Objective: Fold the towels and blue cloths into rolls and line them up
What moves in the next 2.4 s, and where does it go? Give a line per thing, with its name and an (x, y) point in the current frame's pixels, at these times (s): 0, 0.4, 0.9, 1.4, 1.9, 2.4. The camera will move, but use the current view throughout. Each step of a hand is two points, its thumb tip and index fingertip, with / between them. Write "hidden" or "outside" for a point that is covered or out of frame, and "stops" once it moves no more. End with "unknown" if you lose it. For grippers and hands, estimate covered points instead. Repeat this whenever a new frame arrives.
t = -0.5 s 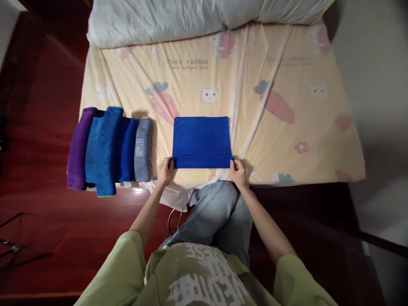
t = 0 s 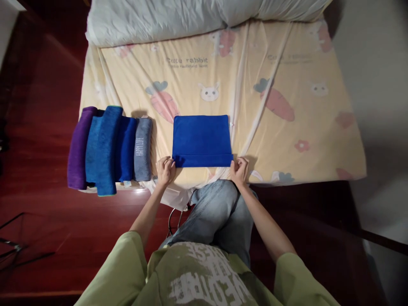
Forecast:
left hand: (175, 164)/(173, 159) (181, 170)/(183, 159) (179, 166)/(181, 156) (172, 163)/(176, 157) (173, 162)/(172, 160) (175, 166)/(174, 160)
right hand: (233, 162)/(236, 158) (227, 167)/(227, 158) (231, 165)/(226, 156) (235, 162)/(232, 158) (234, 160)/(234, 158) (235, 162)/(237, 157)

